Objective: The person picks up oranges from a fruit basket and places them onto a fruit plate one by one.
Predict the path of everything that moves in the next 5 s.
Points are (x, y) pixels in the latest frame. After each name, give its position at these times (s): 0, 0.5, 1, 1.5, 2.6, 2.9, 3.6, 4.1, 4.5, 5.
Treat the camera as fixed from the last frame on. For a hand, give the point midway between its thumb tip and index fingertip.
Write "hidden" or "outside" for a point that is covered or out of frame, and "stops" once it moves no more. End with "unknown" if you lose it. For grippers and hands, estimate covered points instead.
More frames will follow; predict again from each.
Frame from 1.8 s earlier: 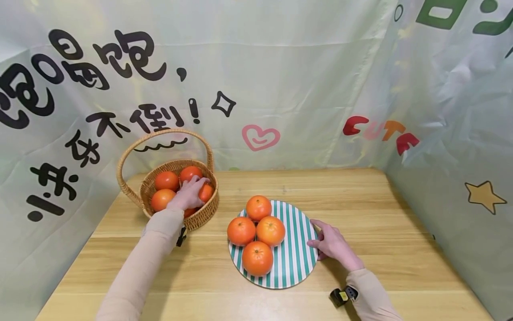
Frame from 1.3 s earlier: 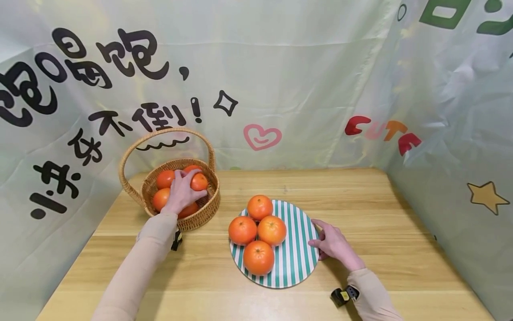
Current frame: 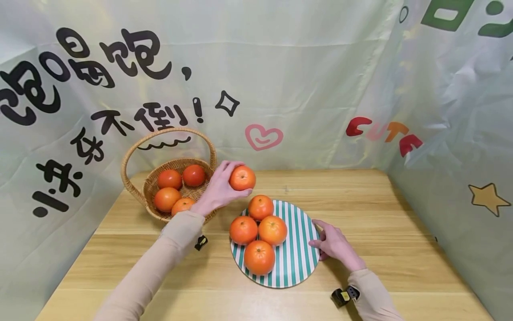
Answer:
orange: (242, 179) (266, 184) (281, 190) (287, 201) (288, 209) stops
left hand: (251, 178) (277, 183) (291, 190) (296, 199) (297, 207) (297, 209) (296, 206) (292, 200) (274, 186) (246, 174)

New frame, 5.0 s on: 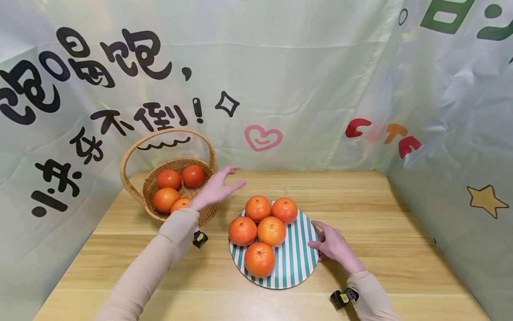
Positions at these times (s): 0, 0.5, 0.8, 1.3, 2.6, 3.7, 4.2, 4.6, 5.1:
orange: (182, 207) (182, 207) (182, 207) (186, 208) (196, 188) (236, 197) (261, 217) (280, 227) (295, 247)
left hand: (246, 175) (208, 189) (200, 202) (197, 207) (204, 185) (248, 196) (274, 218) (290, 228) (304, 249)

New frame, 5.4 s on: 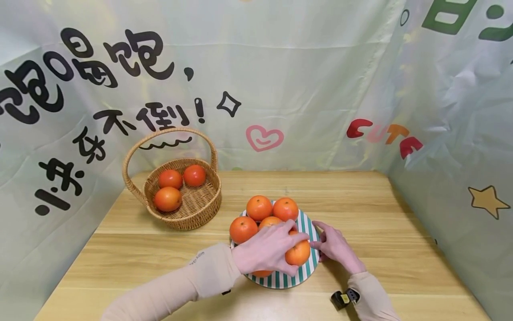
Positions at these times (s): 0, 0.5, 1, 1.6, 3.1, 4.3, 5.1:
left hand: (306, 255) (308, 261) (310, 262) (307, 264) (305, 262) (262, 208) (192, 200)

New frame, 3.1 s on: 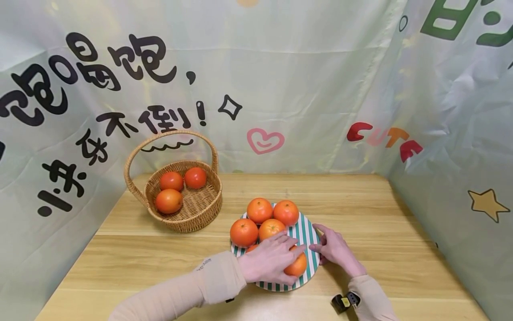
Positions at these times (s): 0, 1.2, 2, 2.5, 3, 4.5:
orange: (169, 202) (169, 202) (171, 203) (171, 204) (171, 204) (187, 183)
left hand: (305, 265) (262, 210) (192, 202) (184, 202) (181, 204) (198, 183)

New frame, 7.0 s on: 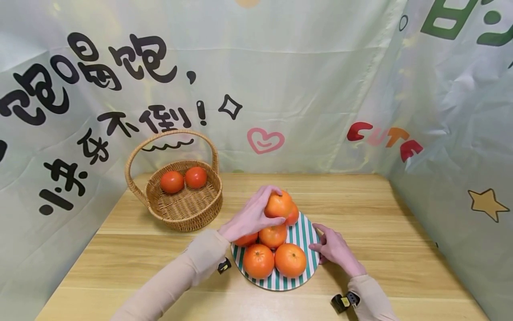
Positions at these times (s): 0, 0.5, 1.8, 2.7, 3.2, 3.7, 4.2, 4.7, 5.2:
orange: (278, 204) (289, 213) (300, 224) (303, 231) (306, 233) (304, 236) stops
left hand: (289, 208) (298, 217) (309, 227) (314, 234) (317, 234) (316, 236) (314, 233) (313, 233) (304, 220)

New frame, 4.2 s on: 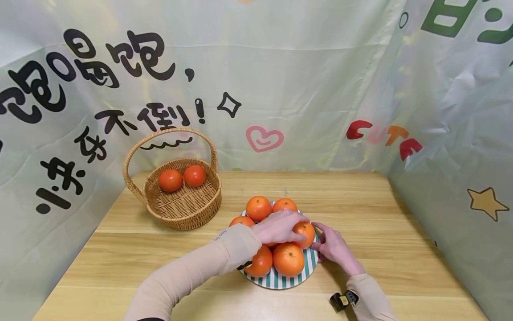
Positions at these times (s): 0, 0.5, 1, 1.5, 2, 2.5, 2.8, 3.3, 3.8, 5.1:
reddish orange: (194, 176) (194, 176) (194, 176) (196, 175) (198, 175) (196, 188) (191, 194) (197, 179) (210, 176) (256, 192)
left hand: (313, 231) (312, 232) (303, 218) (219, 170) (205, 173) (200, 184) (197, 191) (204, 175) (220, 175) (264, 192)

